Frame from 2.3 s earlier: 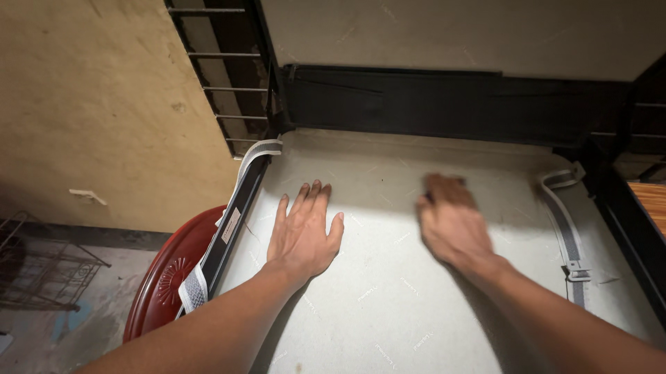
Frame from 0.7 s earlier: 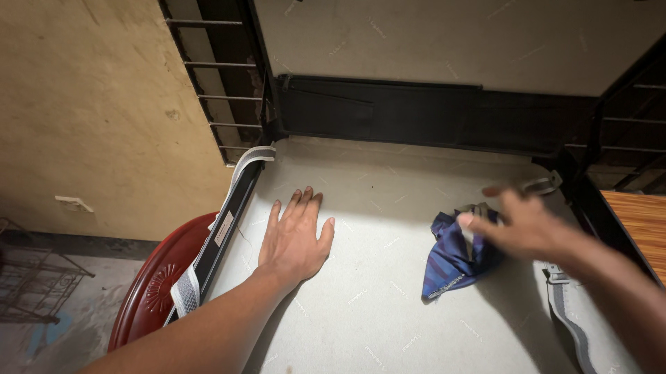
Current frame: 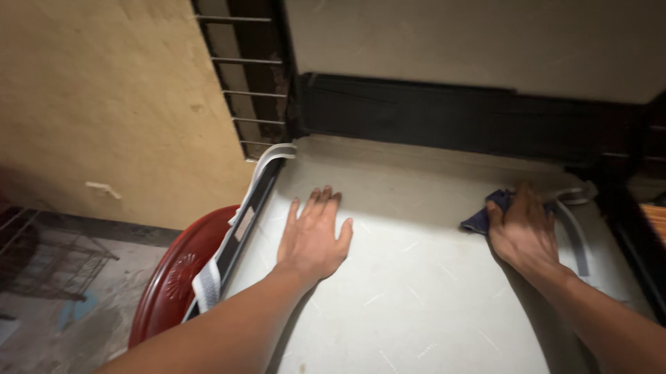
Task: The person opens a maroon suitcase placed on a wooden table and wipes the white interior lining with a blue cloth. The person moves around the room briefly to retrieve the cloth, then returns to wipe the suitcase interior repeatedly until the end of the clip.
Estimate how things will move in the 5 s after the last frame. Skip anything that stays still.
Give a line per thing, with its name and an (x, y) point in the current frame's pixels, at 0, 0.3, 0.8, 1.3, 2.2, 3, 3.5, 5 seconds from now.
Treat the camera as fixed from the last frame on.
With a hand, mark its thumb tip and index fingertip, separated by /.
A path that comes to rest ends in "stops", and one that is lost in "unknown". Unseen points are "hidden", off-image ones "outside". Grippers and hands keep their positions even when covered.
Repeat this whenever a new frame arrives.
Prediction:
blue striped cloth: (496, 212) (426, 206) (363, 262) (393, 312) (391, 206) (342, 355) (400, 232) (363, 239)
left hand: (346, 223)/(333, 194) (344, 222)/(330, 192) (335, 219)/(334, 197) (312, 219)/(332, 199) (319, 226)/(326, 206) (356, 258)/(341, 204) (357, 257)/(336, 206) (349, 245)/(320, 191)
right hand: (489, 202)/(519, 183) (426, 194)/(437, 181) (362, 236)/(352, 216) (395, 310)/(360, 277) (383, 221)/(381, 196) outside (398, 251)/(391, 231) (370, 254)/(350, 223)

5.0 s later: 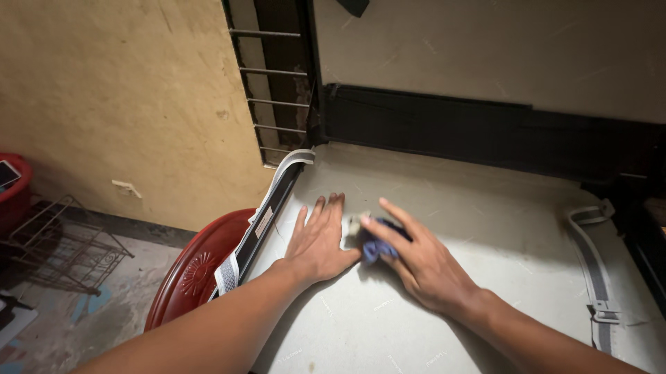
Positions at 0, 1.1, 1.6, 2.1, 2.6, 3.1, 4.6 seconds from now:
blue striped cloth: (376, 241) (336, 288) (313, 293) (336, 225) (357, 211) (416, 217) (443, 281)
left hand: (361, 248)/(335, 195) (344, 319)/(322, 260) (347, 336)/(292, 350) (374, 251)/(320, 260) (375, 206)/(332, 202) (431, 232)/(416, 203) (470, 330)/(453, 266)
right hand: (382, 256)/(364, 225) (436, 245)/(440, 226) (438, 245)/(441, 227) (438, 246)/(440, 227) (439, 245)/(442, 229) (451, 240)/(447, 225) (492, 229)/(483, 212)

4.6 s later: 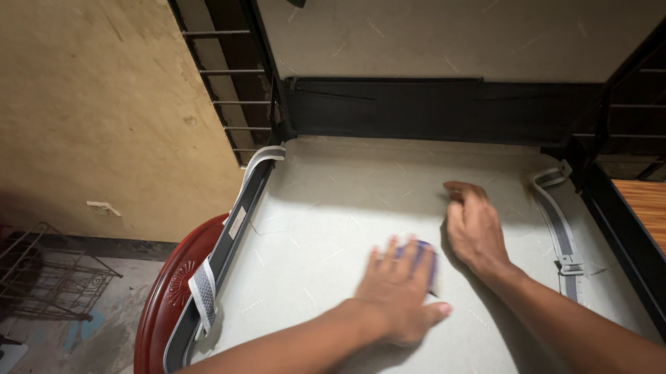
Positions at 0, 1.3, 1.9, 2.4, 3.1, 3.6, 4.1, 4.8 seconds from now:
blue striped cloth: (418, 261) (404, 270) (356, 261) (324, 265) (358, 204) (507, 188) (506, 176) (365, 172)
left hand: (444, 305)/(425, 246) (403, 262)/(394, 231) (332, 269)/(297, 235) (321, 350)/(291, 247) (328, 329)/(299, 228) (330, 325)/(299, 228) (329, 326)/(300, 224) (322, 329)/(304, 216)
right hand: (459, 204)/(451, 188) (471, 190)/(463, 184) (439, 197)/(442, 186) (327, 295)/(311, 264) (371, 221)/(371, 209) (489, 201)/(516, 192) (490, 189)/(514, 182) (363, 190)/(373, 174)

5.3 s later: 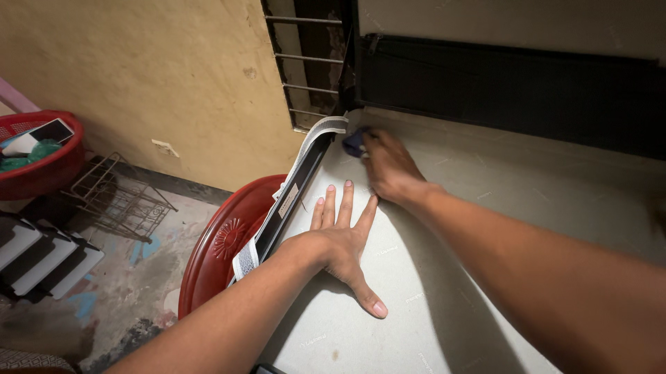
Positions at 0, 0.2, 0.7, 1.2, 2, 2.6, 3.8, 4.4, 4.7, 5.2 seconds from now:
blue striped cloth: (357, 143) (349, 146) (332, 204) (303, 277) (275, 334) (330, 273) (611, 229) (513, 188) (412, 216) (525, 240)
left hand: (371, 320)/(368, 198) (372, 321)/(366, 203) (399, 335)/(389, 250) unknown
right hand: (367, 160)/(365, 137) (364, 163)/(354, 138) (363, 219)/(330, 197) (352, 284)/(293, 270) (317, 349)/(268, 339) (351, 268)/(305, 262) (627, 244)/(637, 245) (497, 220)/(503, 229) (429, 215)/(416, 215) (556, 202)/(542, 202)

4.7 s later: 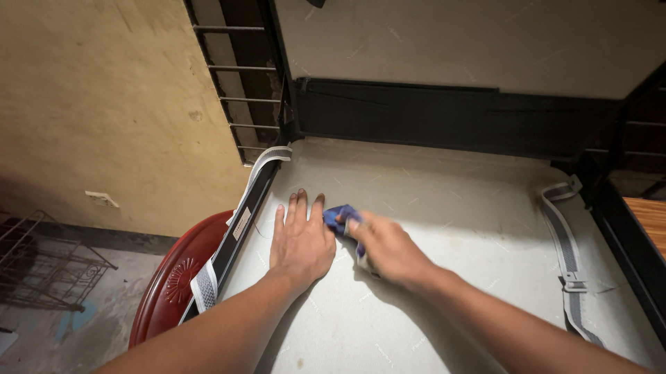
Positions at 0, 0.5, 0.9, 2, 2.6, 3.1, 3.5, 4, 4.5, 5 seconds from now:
blue striped cloth: (347, 228) (438, 234) (460, 240) (375, 277) (372, 312) (464, 210) (439, 249) (427, 226) (505, 200) (369, 233)
right hand: (358, 224)/(350, 226) (453, 200)/(446, 201) (496, 209)/(491, 194) (384, 232)/(368, 219) (382, 318)/(373, 260) (463, 221)/(466, 190) (453, 224)/(451, 213) (425, 241)/(421, 221) (487, 202)/(498, 190) (367, 253)/(360, 228)

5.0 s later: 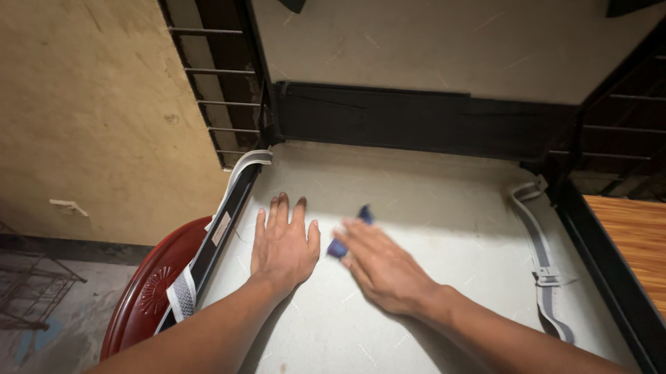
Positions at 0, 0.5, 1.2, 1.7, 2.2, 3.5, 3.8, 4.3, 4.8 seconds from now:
blue striped cloth: (350, 235) (417, 236) (411, 224) (468, 208) (353, 246) (516, 327) (488, 243) (474, 260) outside
right hand: (347, 255)/(341, 230) (458, 202)/(455, 179) (424, 228)/(421, 206) (468, 211)/(482, 190) (369, 249)/(360, 231) (546, 330)/(547, 329) (509, 240)/(511, 244) (491, 258)/(488, 260) outside/(387, 371)

